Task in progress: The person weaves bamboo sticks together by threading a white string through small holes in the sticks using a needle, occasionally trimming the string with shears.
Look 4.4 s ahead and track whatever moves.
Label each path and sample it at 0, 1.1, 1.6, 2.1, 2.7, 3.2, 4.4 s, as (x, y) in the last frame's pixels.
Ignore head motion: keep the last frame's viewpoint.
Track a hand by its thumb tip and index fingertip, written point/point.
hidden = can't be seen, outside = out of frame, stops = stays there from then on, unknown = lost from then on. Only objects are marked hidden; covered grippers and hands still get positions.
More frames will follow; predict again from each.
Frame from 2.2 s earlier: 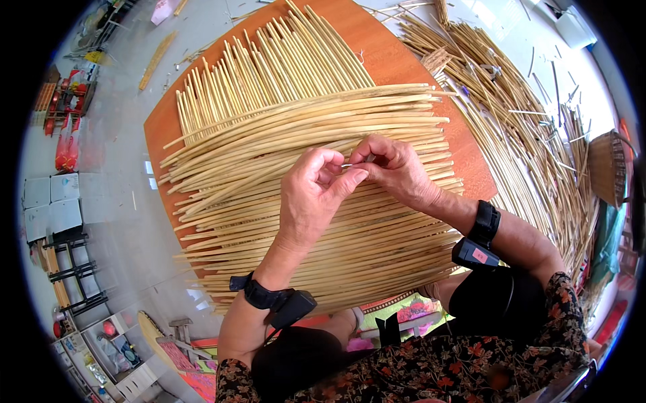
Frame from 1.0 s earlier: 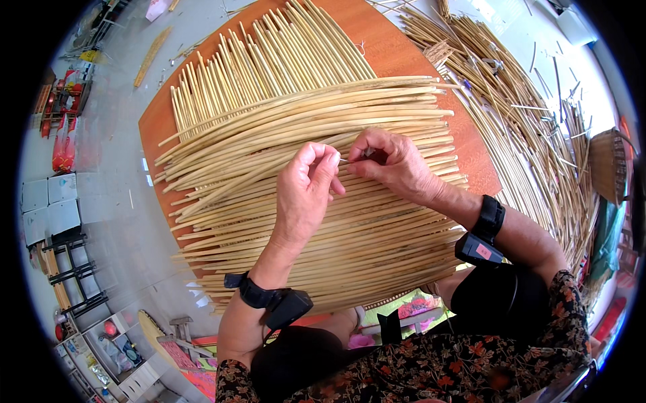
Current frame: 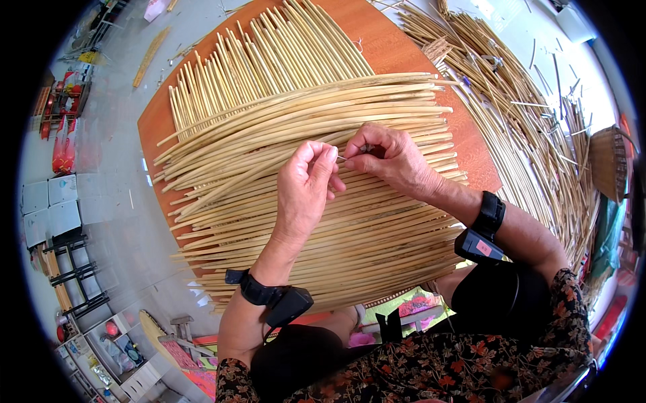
left hand: (334, 149)/(336, 158) (339, 157)/(345, 155) (341, 158)/(344, 155) (340, 158)/(343, 156) (336, 160)/(336, 153) (334, 162)/(333, 145) (337, 155)/(340, 161)

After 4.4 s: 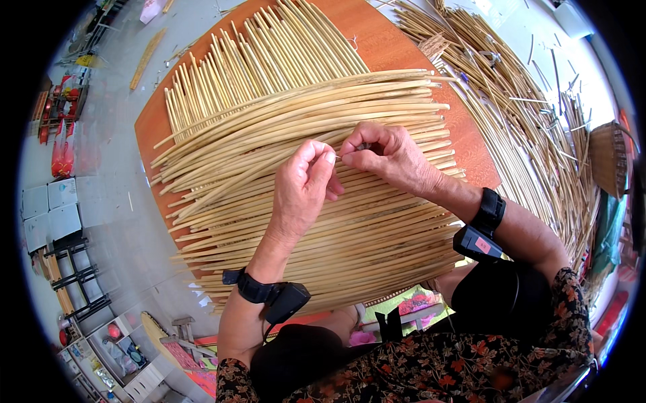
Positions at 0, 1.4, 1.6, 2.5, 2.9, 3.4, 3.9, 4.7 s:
thin metal needle: (335, 155) (342, 155) (341, 155) (313, 146) hidden hidden hidden (316, 141)
long white string: (517, 289) (517, 289) (517, 289) (517, 289) (517, 289) (517, 289) (512, 361) hidden
left hand: (332, 154)/(336, 160) (340, 159)/(341, 158) (339, 159)/(341, 160) (309, 146)/(316, 148) (316, 144)/(321, 144) (306, 137)/(309, 137) (301, 138)/(303, 139) (307, 132)/(310, 133)
right hand: (347, 160)/(346, 158) (352, 158)/(351, 158) (352, 159)/(350, 159) (385, 114)/(376, 120) (494, 111)/(476, 124) (557, 227)/(545, 225) (538, 323)/(524, 326) (483, 174)/(472, 175)

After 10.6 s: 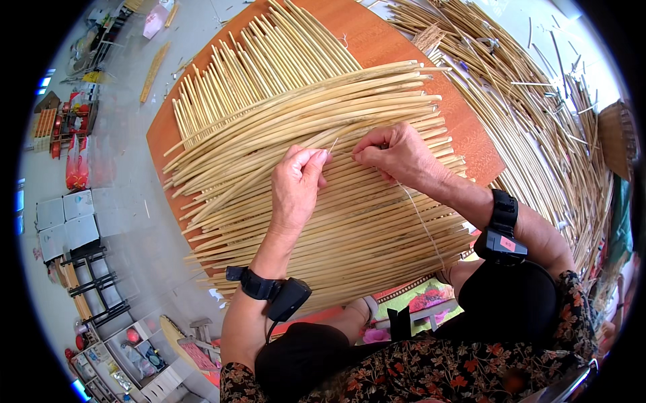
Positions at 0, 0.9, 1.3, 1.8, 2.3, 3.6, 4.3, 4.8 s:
left hand: (323, 152)/(330, 159) (324, 153)/(329, 159) (324, 152)/(329, 160) (329, 157)/(330, 157) (331, 159)/(330, 155) (330, 149)/(330, 146) stops

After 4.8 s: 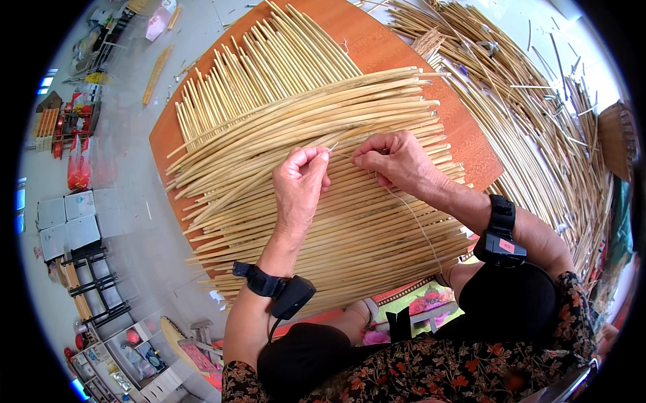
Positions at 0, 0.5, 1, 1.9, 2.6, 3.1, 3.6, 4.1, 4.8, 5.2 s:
thin metal needle: (333, 147) (333, 147) (333, 148) (330, 141) (335, 138) (339, 133) (338, 136) (341, 131) (331, 141) (332, 135)
long white string: (413, 214) (413, 214) (413, 214) (404, 208) (405, 209) (404, 210) (404, 212) (404, 210) (403, 211) (430, 221)
left hand: (326, 154)/(329, 153) (326, 154)/(330, 153) (327, 156)/(330, 153) (331, 145)/(330, 140) (332, 148)/(333, 144) (334, 147)/(332, 140) (339, 143)/(335, 133) (337, 144)/(331, 130) (326, 140)/(330, 141) (326, 138)/(331, 135)
right hand: (357, 160)/(357, 164) (359, 158)/(357, 163) (357, 158)/(358, 163) (357, 153)/(354, 155) (363, 145)/(359, 152) (367, 136)/(365, 145) (364, 142)/(360, 149) (370, 133)/(366, 141) (381, 162)/(382, 169) (349, 153)/(339, 142)

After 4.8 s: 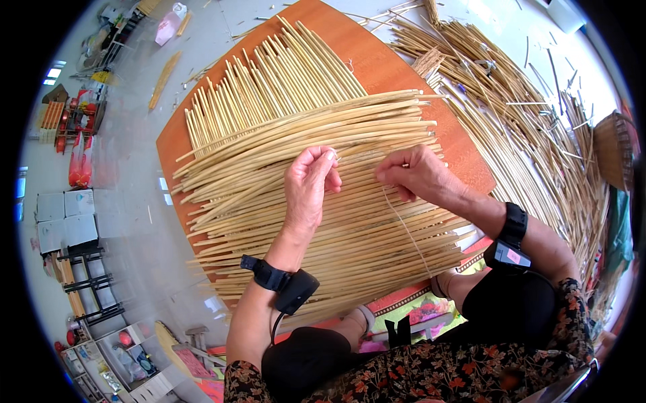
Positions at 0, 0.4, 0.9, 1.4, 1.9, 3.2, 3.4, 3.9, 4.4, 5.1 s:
thin metal needle: (336, 154) (337, 149) (336, 150) (341, 139) (339, 135) (332, 146) (336, 144) (340, 146) (346, 151) (340, 149)
long white string: (401, 221) (426, 231) (447, 247) (445, 248) (446, 247) (445, 247) (446, 247) (442, 246) stops
left hand: (331, 154)/(335, 154) (331, 151)/(336, 149) (329, 158)/(329, 151) (325, 159)/(326, 154) (315, 154)/(318, 152) (326, 153)/(329, 148) (332, 160)/(334, 157) (332, 153)/(342, 147) (344, 153)/(349, 151) (340, 149)/(348, 150)
right hand: (381, 175)/(382, 182) (352, 166)/(343, 155) (339, 148)/(339, 151) (349, 134)/(348, 136) (343, 133)/(343, 138) (338, 147)/(339, 154) (338, 144)/(339, 151) (341, 153)/(339, 155) (350, 154)/(344, 156) (345, 147)/(344, 143)

